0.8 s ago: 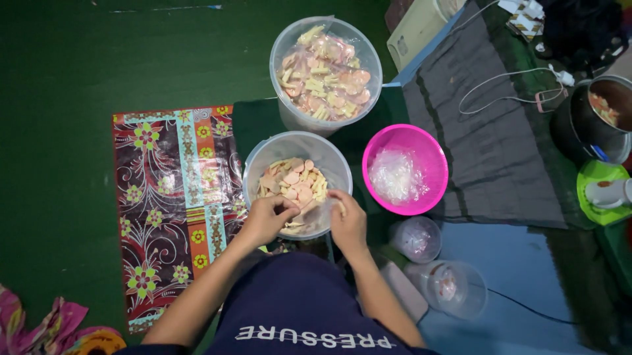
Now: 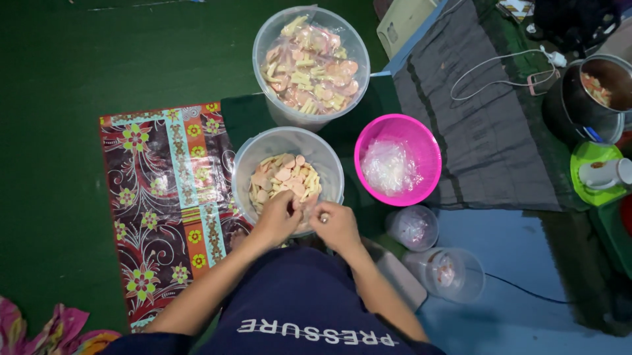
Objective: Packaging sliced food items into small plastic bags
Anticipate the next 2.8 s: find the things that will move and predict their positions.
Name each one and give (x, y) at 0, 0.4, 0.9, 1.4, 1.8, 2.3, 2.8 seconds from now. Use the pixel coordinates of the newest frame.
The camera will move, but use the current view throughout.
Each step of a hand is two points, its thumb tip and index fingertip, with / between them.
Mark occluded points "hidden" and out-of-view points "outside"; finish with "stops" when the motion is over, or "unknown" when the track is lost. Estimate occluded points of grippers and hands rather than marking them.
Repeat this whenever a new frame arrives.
small clear plastic bag: (307, 210) (309, 209) (308, 192) (314, 178) (331, 186) (353, 196) (329, 202)
pale yellow food stick: (324, 217) (334, 210) (346, 202) (384, 187) (410, 178) (370, 189) hidden
left hand: (301, 213)/(296, 211) (293, 198)/(293, 195) (285, 195)/(279, 187) (266, 204)/(260, 198) (264, 206)/(256, 202) (328, 209)/(320, 197) (314, 202)/(313, 205)
right hand: (309, 218)/(312, 217) (325, 201)/(326, 190) (322, 193)/(326, 189) (327, 170)/(326, 167) (397, 168)/(394, 166) (362, 191)/(377, 186) (337, 194)/(348, 191)

